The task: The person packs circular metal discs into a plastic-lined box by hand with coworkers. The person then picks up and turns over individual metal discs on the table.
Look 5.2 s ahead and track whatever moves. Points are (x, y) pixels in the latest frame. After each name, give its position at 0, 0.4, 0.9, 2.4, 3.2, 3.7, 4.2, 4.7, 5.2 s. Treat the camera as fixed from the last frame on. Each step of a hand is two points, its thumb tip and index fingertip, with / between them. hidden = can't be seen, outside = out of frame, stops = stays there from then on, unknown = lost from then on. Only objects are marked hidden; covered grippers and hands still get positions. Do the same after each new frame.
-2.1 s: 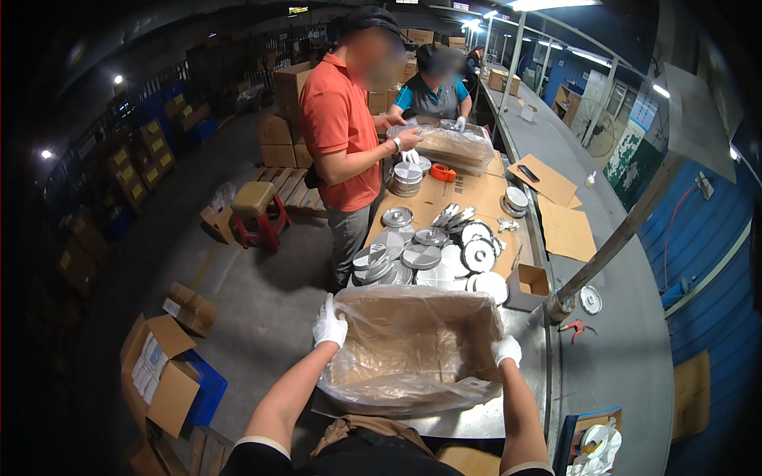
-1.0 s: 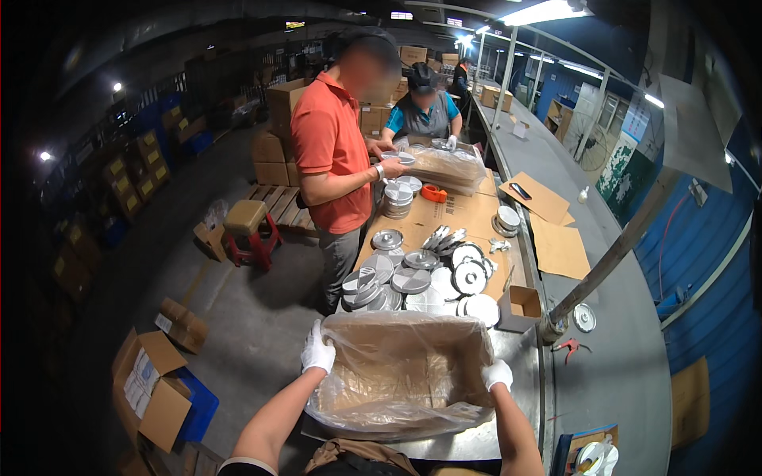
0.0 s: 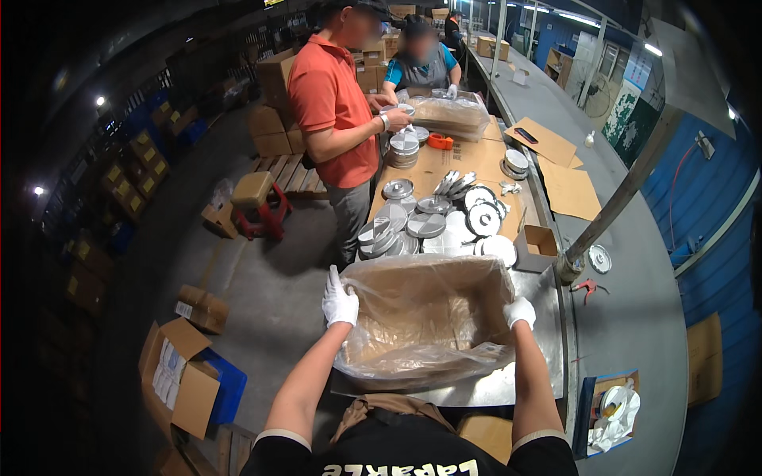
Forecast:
left hand: (351, 289)/(331, 267) (377, 277)/(369, 265) (443, 343)/(450, 333) (473, 353)/(486, 334) (384, 370)/(264, 139) unknown
right hand: (505, 304)/(514, 304) (486, 292)/(509, 269) (461, 309)/(451, 317) (507, 319)/(498, 322) (497, 325)/(492, 329) (493, 328)/(484, 330) (485, 334)/(477, 337) (477, 341)/(469, 342) (478, 345)/(473, 347)

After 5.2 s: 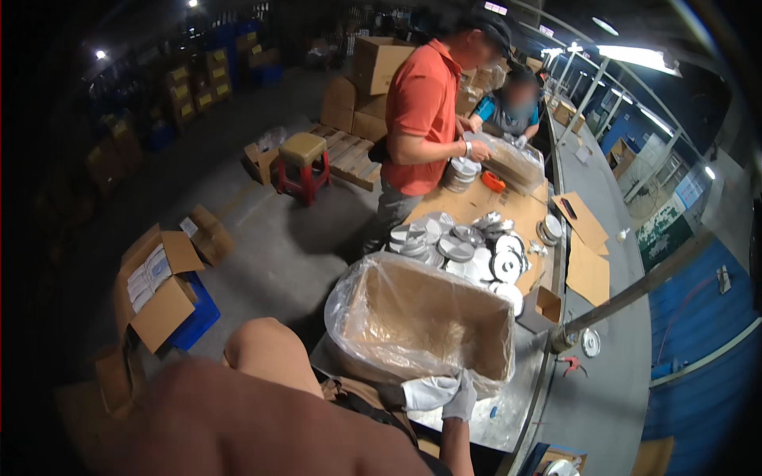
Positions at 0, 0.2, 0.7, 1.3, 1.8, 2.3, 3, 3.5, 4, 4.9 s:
right hand: (464, 371)/(459, 371) (464, 374)/(457, 372) (459, 378)/(452, 376) (454, 377)/(449, 376) (449, 380)/(445, 378) (451, 385)/(446, 383) (451, 389)/(446, 386) (451, 393)/(445, 391) (448, 391)/(442, 389) (411, 351)/(406, 354)

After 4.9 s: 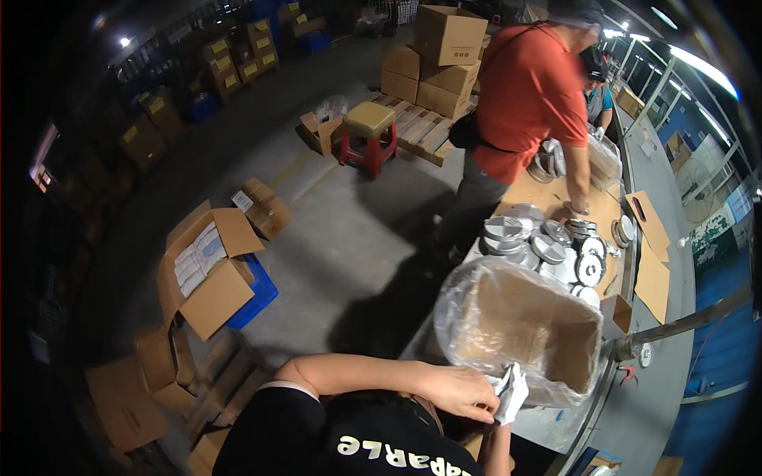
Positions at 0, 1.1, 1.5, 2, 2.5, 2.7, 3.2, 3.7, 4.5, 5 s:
left hand: (488, 422)/(481, 412) (365, 167)/(373, 173) (388, 120)/(393, 126) (433, 90)/(438, 94) (457, 86)/(463, 87) (473, 86)/(475, 87) (516, 102)/(512, 108) (539, 85)/(540, 96) (546, 92)/(547, 97) (534, 91)/(536, 102)
right hand: (517, 367)/(510, 369) (400, 152)/(396, 155) (419, 104)/(415, 108) (457, 83)/(453, 84) (481, 87)/(478, 88) (492, 87)/(489, 88) (523, 103)/(521, 105) (542, 84)/(550, 86) (533, 82)/(533, 84) (521, 78)/(522, 78)

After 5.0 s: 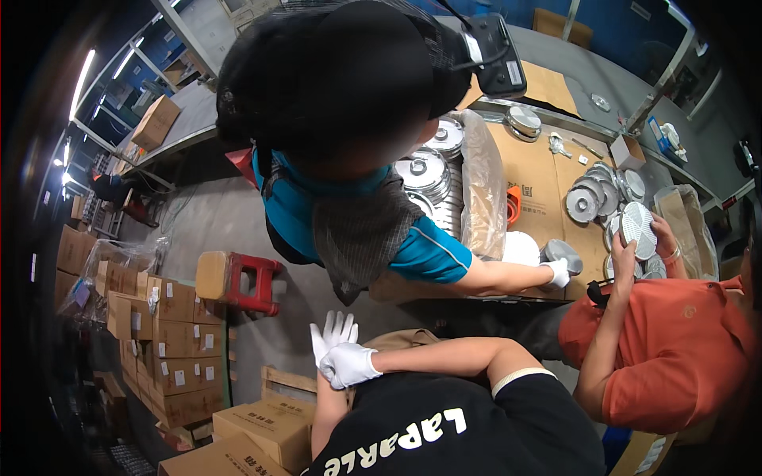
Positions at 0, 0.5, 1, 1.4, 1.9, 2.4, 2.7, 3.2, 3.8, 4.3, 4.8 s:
silver metal disc stack: (402, 219) (402, 219) (402, 219) (402, 219) (402, 219) (405, 223) (416, 221) (478, 223) (419, 177) (411, 181) (415, 203)
left hand: (307, 324)/(329, 310) (317, 317)/(329, 304) (342, 317)/(338, 305) (335, 323)/(333, 311) (364, 242)/(365, 232) (385, 226)/(376, 224) (379, 227)/(374, 228) (405, 179)/(398, 177) (393, 171)/(396, 184) (398, 185)/(399, 184) (373, 228)/(379, 230)
right hand: (336, 378)/(337, 376) (338, 371)/(337, 367) (351, 341)/(354, 334) (384, 309)/(386, 313) (437, 211)/(447, 208) (430, 215)/(437, 219) (444, 209)/(451, 214) (508, 226)/(504, 237) (443, 173)/(449, 180) (450, 148)/(446, 155) (442, 205)/(443, 219)

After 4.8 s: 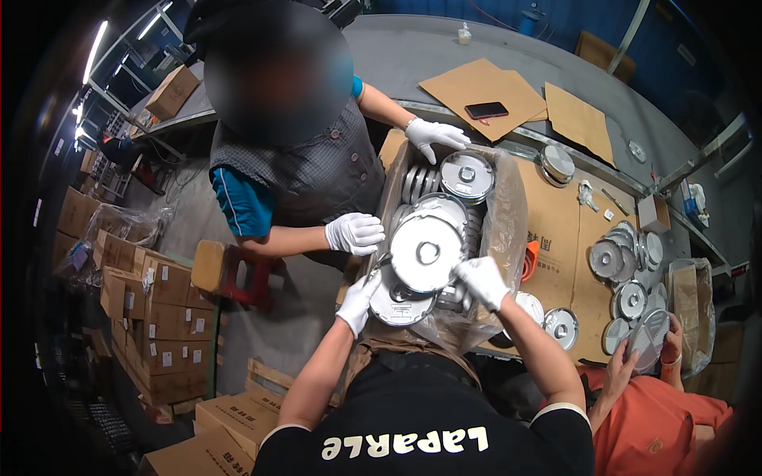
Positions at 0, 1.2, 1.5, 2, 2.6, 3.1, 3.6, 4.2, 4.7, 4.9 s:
silver metal disc stack: (426, 252) (400, 285) (399, 285) (392, 287) (373, 295) (364, 291) (408, 272) (416, 273) (408, 275) (409, 275)
silver metal disc: (400, 301) (400, 301) (400, 301) (400, 301) (405, 264) (439, 260) (463, 243) (465, 234) stops
silver metal disc: (441, 212) (423, 206) (420, 199) (416, 194) stops
left hand: (377, 273)/(383, 272) (387, 295)/(384, 282) (387, 296)/(383, 283) (379, 298)/(377, 280) (361, 306)/(362, 291) (352, 300)/(356, 285) (399, 271)/(408, 260) (397, 272)/(410, 266) (400, 264)/(402, 256) (403, 259)/(402, 255)
right hand: (454, 267)/(453, 281) (433, 219)/(436, 216) (429, 211)/(430, 210) (442, 229)/(464, 225) (402, 269)/(417, 264) (454, 268)/(456, 266) (481, 255)/(473, 259) (473, 245)/(472, 249) (427, 275)/(441, 269) (430, 273)/(439, 268)

